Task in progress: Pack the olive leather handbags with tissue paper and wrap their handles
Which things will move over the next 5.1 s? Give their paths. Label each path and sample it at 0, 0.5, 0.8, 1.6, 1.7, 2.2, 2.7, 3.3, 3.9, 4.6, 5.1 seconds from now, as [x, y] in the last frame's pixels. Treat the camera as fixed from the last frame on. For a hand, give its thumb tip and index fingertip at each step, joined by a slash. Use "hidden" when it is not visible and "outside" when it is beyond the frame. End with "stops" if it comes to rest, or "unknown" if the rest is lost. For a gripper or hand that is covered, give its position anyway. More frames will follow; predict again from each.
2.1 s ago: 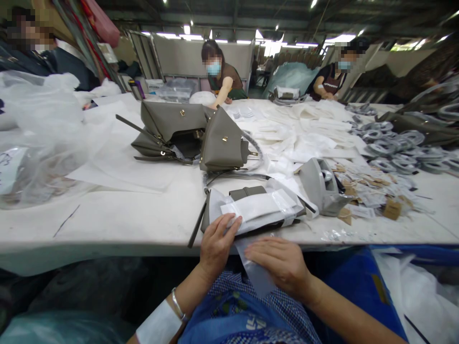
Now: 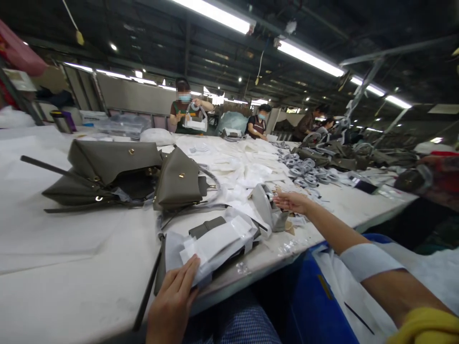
tissue-wrapped olive handbag: [208, 243] [212, 245] [211, 243] [211, 253] [210, 252] [211, 246] [210, 246] [212, 244] [212, 248] [215, 246] [216, 247]
olive leather handbag: [179, 180] [179, 180] [179, 180] [179, 180] [179, 180] [179, 180] [179, 180] [179, 180] [179, 180] [183, 179] [177, 165]
piece of clear tape: [273, 199] [283, 225] [285, 233] [189, 254] [188, 255] [184, 254] [185, 254] [188, 253] hidden hidden hidden
left hand: [189, 279]/[201, 256] [194, 279]/[201, 255] [195, 279]/[200, 255] [192, 283]/[199, 260] [193, 281]/[199, 261] [196, 279]/[200, 261] [190, 283]/[198, 259] [188, 284]/[200, 260] [188, 292]/[203, 263] [167, 184]/[163, 183] [156, 165]/[154, 166]
right hand: [273, 193]/[275, 196] [286, 222]/[285, 224] [288, 232]/[285, 232] [199, 252]/[200, 251] [197, 253]/[198, 251] [193, 252]/[190, 248] [189, 252]/[188, 236] [181, 239]/[184, 232] [186, 232]/[186, 231] [251, 229]/[251, 217] unknown

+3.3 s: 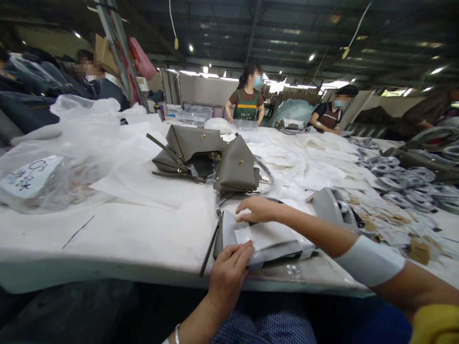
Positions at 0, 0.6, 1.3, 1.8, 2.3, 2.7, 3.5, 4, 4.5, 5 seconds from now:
tissue-wrapped olive handbag: [265, 235] [265, 238] [264, 238] [266, 239] [267, 240] [265, 240] hidden hidden [239, 216] [239, 216]
olive leather handbag: [237, 167] [237, 167] [239, 167] [235, 157] [154, 110] [144, 142] stops
hang tag with string: hidden hidden hidden hidden hidden hidden hidden [431, 243] [423, 178] [335, 174]
left hand: [240, 261]/[254, 245] [240, 267]/[257, 249] [229, 168]/[224, 167] [224, 149]/[221, 150] [170, 115]/[159, 112] [227, 201]/[219, 198] unknown
right hand: [236, 219]/[237, 215] [241, 215]/[239, 214] [311, 236]/[311, 222] unknown

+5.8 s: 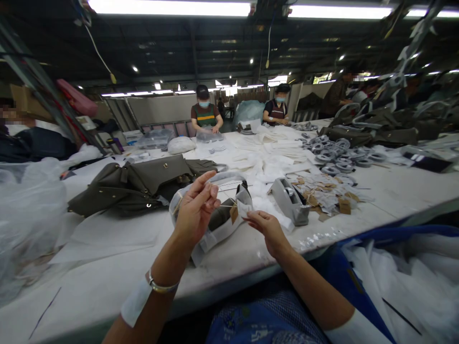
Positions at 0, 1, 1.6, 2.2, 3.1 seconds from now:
hang tag with string: [238, 211] [227, 228] [208, 218] [166, 231] [167, 225]
left hand: [215, 187]/[214, 174] [172, 189]/[173, 182] [157, 202]/[165, 195] [158, 231]/[155, 209] [145, 237]/[156, 213]
right hand: [250, 210]/[249, 215] [207, 210]/[207, 217] [205, 224]/[202, 205] [171, 245]/[153, 246] [165, 235]/[154, 215]

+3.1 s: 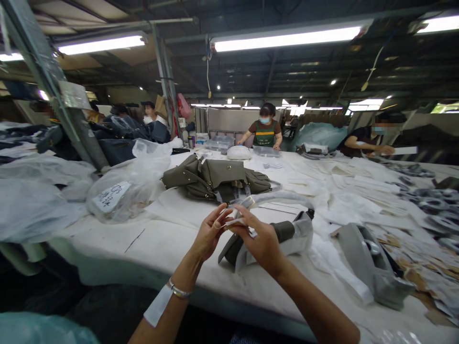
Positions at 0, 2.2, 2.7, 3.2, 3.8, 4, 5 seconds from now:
tissue-wrapped olive handbag: [276, 239] [276, 239] [276, 239] [276, 239] [276, 239] [253, 237] [249, 224]
coiled wrapped strap: hidden outside outside outside [331, 237] [301, 230] [284, 231]
right hand: [235, 227]/[233, 207] [396, 226]/[400, 224] outside outside [344, 226]/[331, 231] [313, 230]/[302, 229] [293, 230]/[286, 232]

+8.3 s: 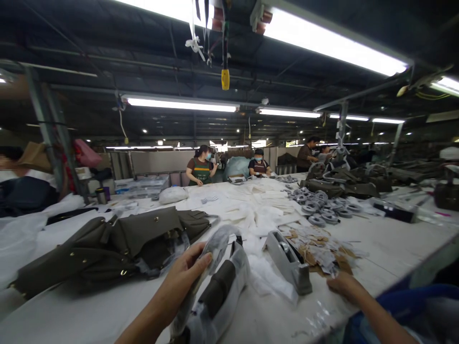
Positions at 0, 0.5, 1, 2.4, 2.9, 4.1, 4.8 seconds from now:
tissue-wrapped olive handbag: [219, 294] [221, 299] [222, 300] [229, 300] [227, 295] [221, 311] [227, 297]
coiled wrapped strap: [219, 247] [221, 251] [223, 249] [235, 248] [235, 249] [237, 250] [239, 251]
strip of clear tape: [326, 281] [340, 291] [255, 273] [228, 258] [227, 263] [227, 262] [229, 267]
left hand: [213, 252]/[218, 244] [218, 255]/[215, 245] [220, 257]/[221, 252] [230, 268]/[231, 249] [225, 263]/[217, 239] [226, 268]/[228, 251] [227, 268]/[225, 261]

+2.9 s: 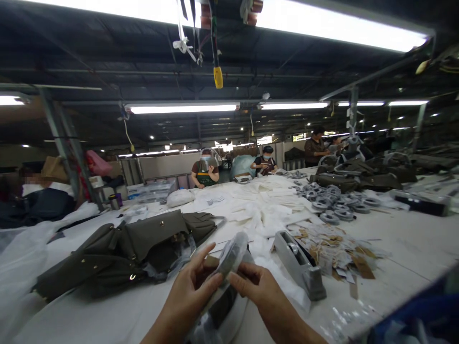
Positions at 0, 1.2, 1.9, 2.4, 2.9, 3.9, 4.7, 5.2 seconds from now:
tissue-wrapped olive handbag: [224, 308] [218, 324] [226, 309] [229, 315] [223, 337] [222, 304] [218, 314] [215, 322]
coiled wrapped strap: [232, 256] [235, 257] [238, 257] [236, 260] [234, 267] [226, 257] [223, 261] [220, 264]
piece of clear tape: hidden hidden hidden hidden hidden [303, 257] [309, 281] [225, 282]
left hand: [222, 272]/[216, 245] [222, 277]/[225, 258] [225, 276]/[224, 268] [222, 286]/[222, 275] [223, 308]/[224, 281] [214, 281]/[210, 266] unknown
right hand: [234, 274]/[224, 270] [224, 278]/[228, 270] [230, 275]/[230, 268] [228, 274]/[229, 275] [224, 285]/[223, 277] [305, 257]/[307, 267] [313, 287]/[314, 289] [226, 289]/[228, 299]

